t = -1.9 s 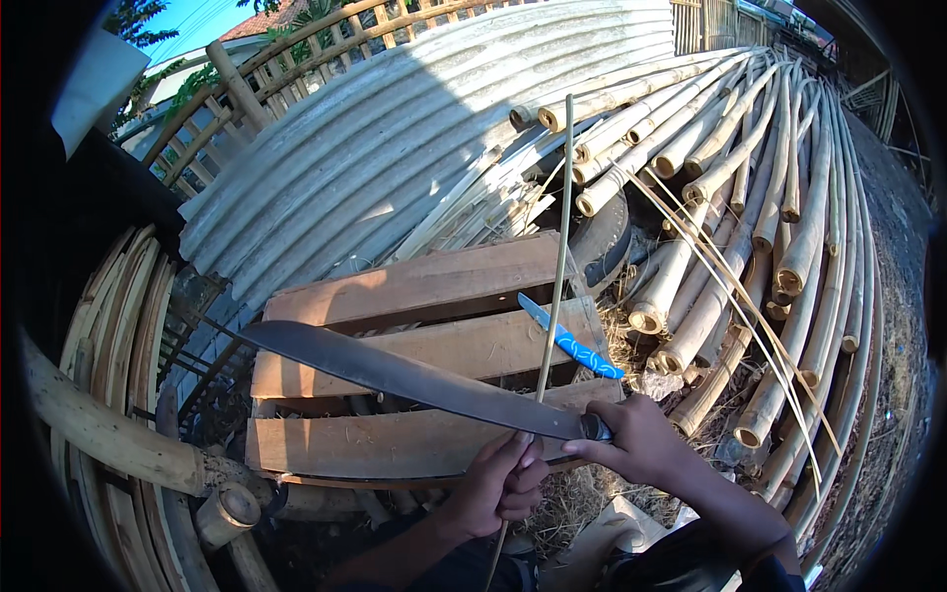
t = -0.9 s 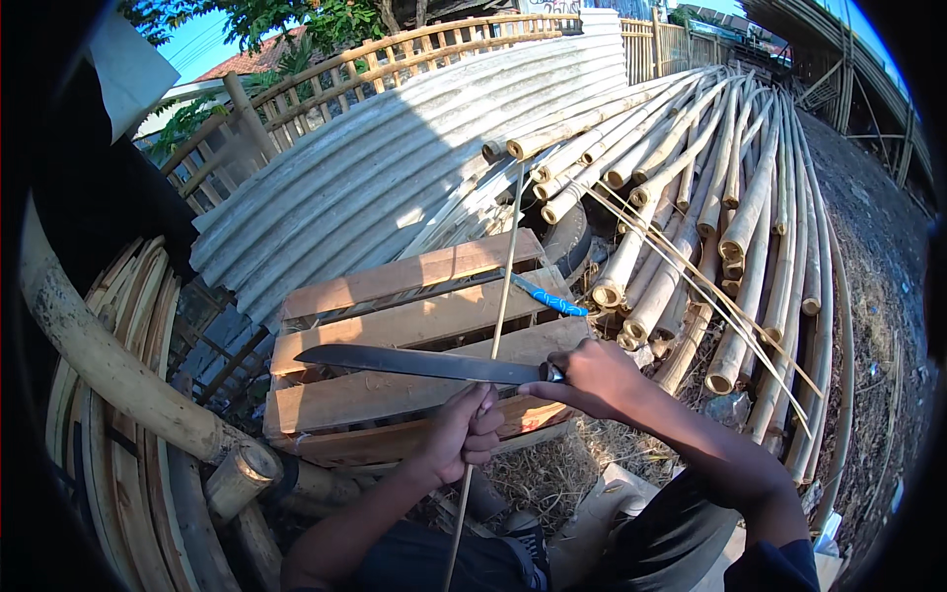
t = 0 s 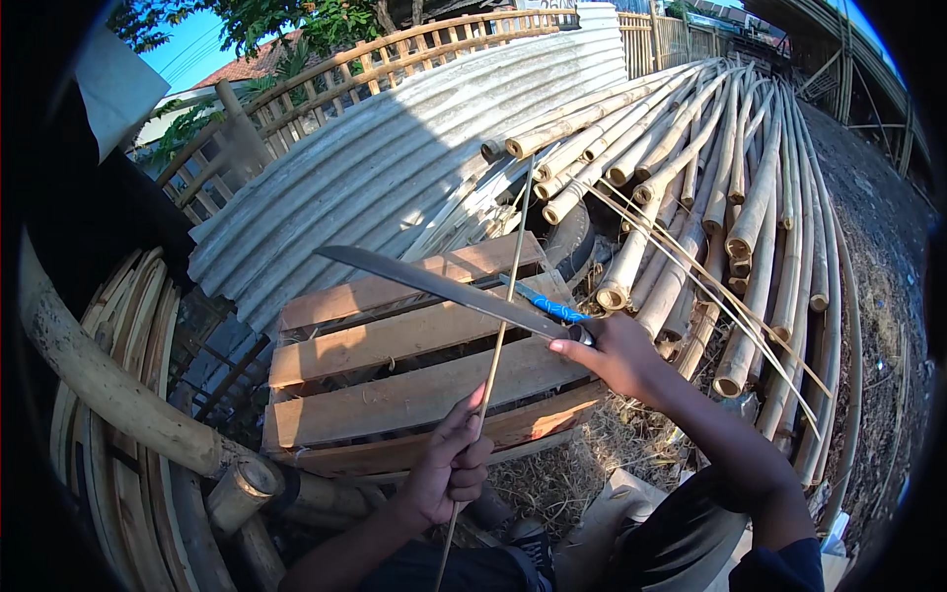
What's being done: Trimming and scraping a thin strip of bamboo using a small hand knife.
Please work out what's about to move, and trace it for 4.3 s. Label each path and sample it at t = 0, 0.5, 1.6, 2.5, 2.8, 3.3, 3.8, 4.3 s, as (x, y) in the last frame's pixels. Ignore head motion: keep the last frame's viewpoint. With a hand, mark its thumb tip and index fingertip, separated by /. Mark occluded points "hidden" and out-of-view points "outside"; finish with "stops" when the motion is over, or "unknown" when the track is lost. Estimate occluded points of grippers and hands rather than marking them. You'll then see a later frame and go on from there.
thin bamboo strip: (493, 370) (514, 381) (508, 355) (503, 359) (509, 365) (526, 379) (530, 387) (595, 358)
large machete: (466, 296) (524, 237) (548, 203) (455, 331) (526, 236) (554, 226) (556, 229) (631, 205)
left hand: (472, 426)/(485, 392) (487, 448)/(498, 418) (466, 434)/(489, 407) (474, 433)/(488, 404) (481, 432)/(496, 409) (498, 455)/(508, 430) (499, 459)/(511, 431) (515, 471)/(536, 445)
right hand: (556, 348)/(590, 349) (594, 291)/(627, 320) (600, 283)/(625, 318) (553, 370)/(594, 370) (590, 305)/(617, 340) (600, 286)/(622, 322) (609, 288)/(634, 317) (658, 270)/(666, 309)

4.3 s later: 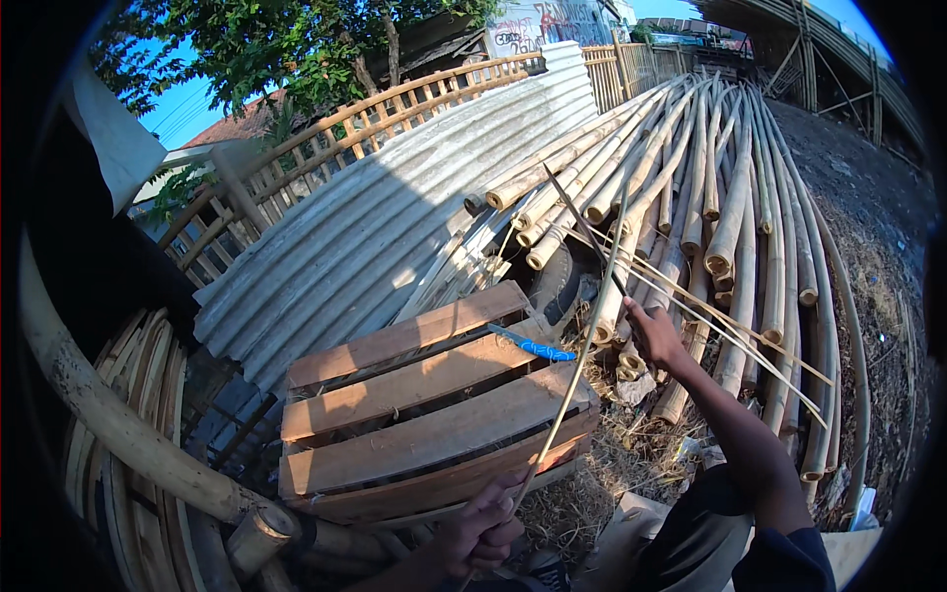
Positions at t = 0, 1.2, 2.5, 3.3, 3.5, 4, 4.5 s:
thin bamboo strip: (570, 392) (500, 404) (511, 388) (472, 376) (463, 375) (439, 403) (434, 419)
large machete: (595, 246) (466, 371) (505, 296) (551, 255) (537, 261) (560, 296) (508, 339)
left hand: (508, 501)/(526, 476) (492, 473)/(495, 444) (495, 493)/(495, 464) (472, 450)/(487, 425) (468, 447)/(486, 425) (438, 442)/(459, 428) (428, 430)/(449, 420)
right hand: (627, 302)/(641, 337) (553, 394)/(589, 381) (573, 340)/(601, 356) (614, 332)/(622, 315) (600, 344)/(608, 333) (597, 364)/(607, 358) (524, 359)/(539, 352)

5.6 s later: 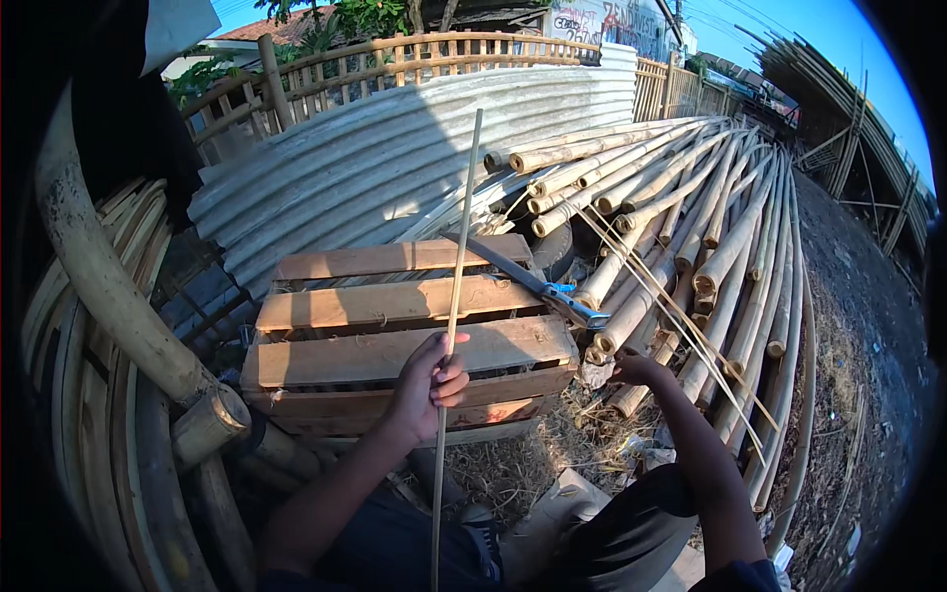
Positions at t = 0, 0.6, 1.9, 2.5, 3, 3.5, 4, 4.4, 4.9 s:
thin bamboo strip: (450, 343) hidden hidden (459, 347) (461, 345) (489, 351) (500, 341) (501, 323) (492, 318)
small blue-handled knife: (559, 289) (552, 284) (595, 270) (565, 266) (514, 269) (503, 291) (521, 267) (488, 340) (504, 333)
right hand: (607, 386)/(614, 379) (559, 286)/(562, 287) (587, 309)/(606, 299) (556, 305)/(579, 296) (544, 265)/(543, 280) (501, 323)/(523, 315) (531, 296)/(542, 312) (492, 370)/(511, 363) (486, 362)/(521, 353)

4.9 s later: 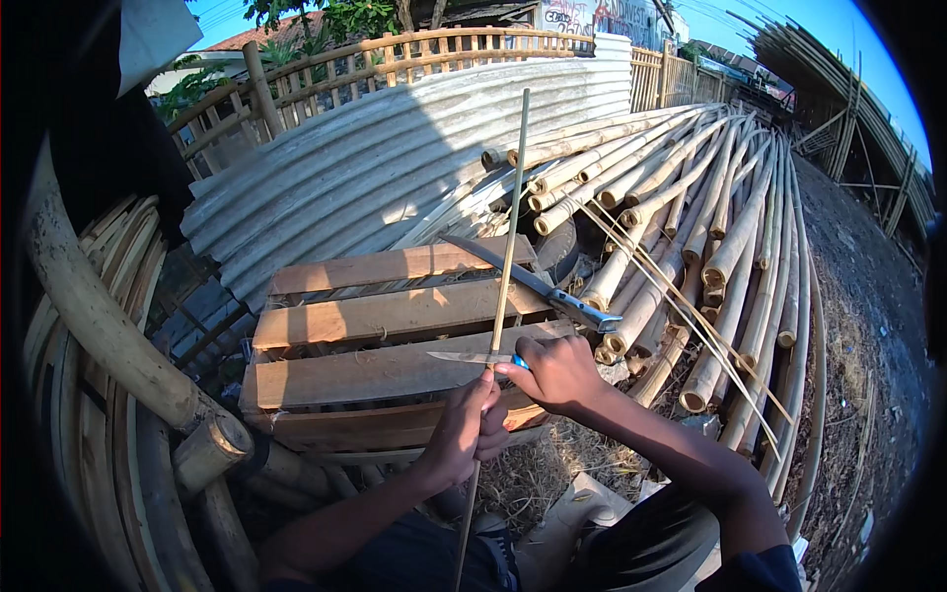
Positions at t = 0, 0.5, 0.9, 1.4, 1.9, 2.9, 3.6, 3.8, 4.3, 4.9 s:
thin bamboo strip: (499, 329) (492, 349) (485, 344) (497, 340) (507, 335) (489, 336) (505, 349) (491, 333) (494, 328) (504, 324)
small blue-handled knife: (515, 360) (513, 350) (503, 375) (500, 385) (505, 386) (500, 359) (543, 325) (515, 357) (530, 310) (511, 352)
right hand: (494, 375)/(531, 362) (509, 363)/(531, 357) (508, 376)/(536, 374) (502, 385)/(526, 367) (503, 387)/(527, 368) (495, 382)/(527, 365) (533, 344)/(558, 344) (510, 378)/(534, 362) (515, 342)/(542, 338) (507, 365)/(529, 353)

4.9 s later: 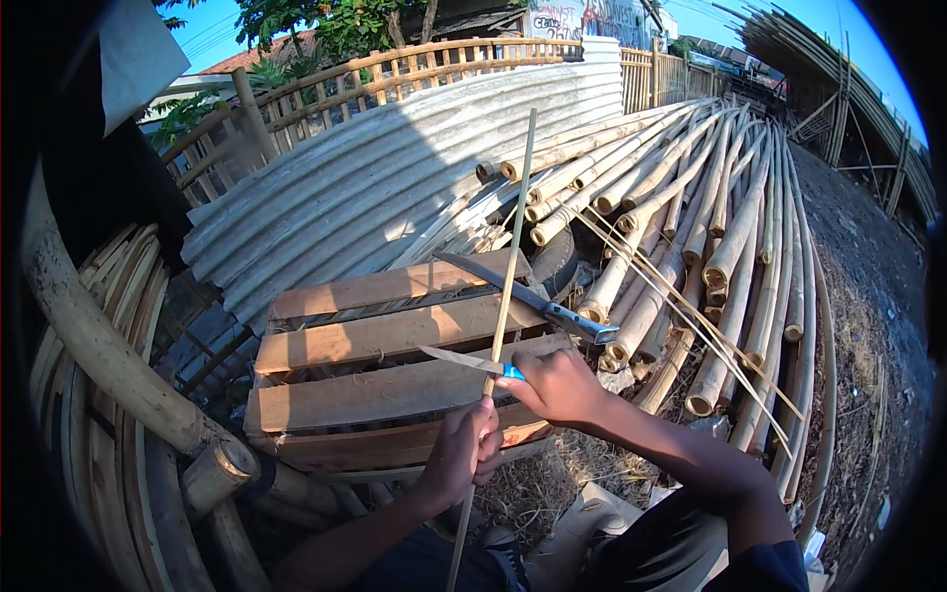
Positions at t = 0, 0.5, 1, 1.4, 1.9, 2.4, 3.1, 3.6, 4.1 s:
thin bamboo strip: (497, 343) (485, 338) (494, 338) (466, 359) (465, 342) (481, 342) (482, 357) (490, 358) (486, 344)
small blue-handled knife: (507, 370) (485, 385) (501, 394) (488, 382) (467, 396) (482, 388) (516, 326) (507, 352) (494, 392)
left hand: (485, 399)/(485, 433) (481, 389)/(481, 421) (478, 393)/(476, 428) (456, 383)/(447, 413) (445, 385)/(439, 416) (458, 396)/(449, 428) (456, 392)/(445, 422) (467, 401)/(457, 432) (467, 397)/(463, 429)
right hand: (503, 384)/(526, 370) (485, 397)/(511, 381) (499, 389)/(520, 373) (485, 398)/(510, 383) (475, 399)/(509, 382) (490, 378)/(519, 368) (498, 364)/(530, 359) (496, 387)/(521, 371) (504, 382)/(531, 370)

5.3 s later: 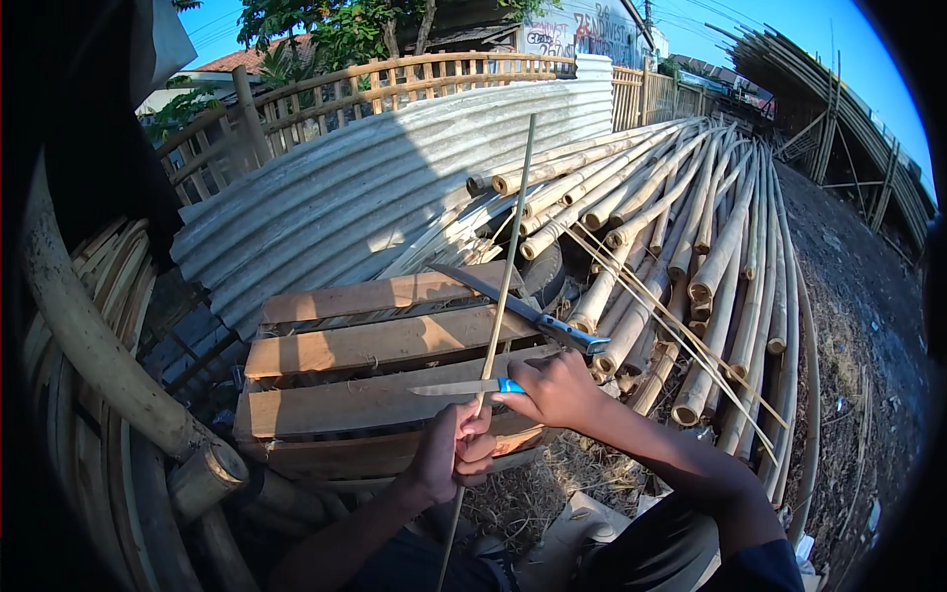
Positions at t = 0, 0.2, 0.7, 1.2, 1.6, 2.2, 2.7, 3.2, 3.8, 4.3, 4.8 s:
small blue-handled knife: (502, 385) (503, 400) (498, 402) (503, 363) (499, 387) (539, 321) (533, 346) (517, 365) (499, 378) (510, 368) (557, 317)
left hand: (473, 403)/(467, 437) (473, 406)/(467, 439) (467, 405)/(457, 438) (460, 399)/(450, 433) (463, 408)/(455, 442) (478, 410)/(472, 446) (483, 405)/(475, 442) (482, 410)/(484, 434) (474, 397)/(473, 428) (484, 409)/(482, 439) (461, 400)/(447, 432)
right hand: (503, 376)/(531, 366) (501, 392)/(521, 375) (498, 398)/(526, 385) (501, 375)/(531, 366) (496, 395)/(524, 381) (518, 352)/(545, 352) (514, 397)/(537, 377) (500, 392)/(531, 377) (488, 382)/(519, 368) (507, 375)/(536, 366) (534, 341)/(557, 343)

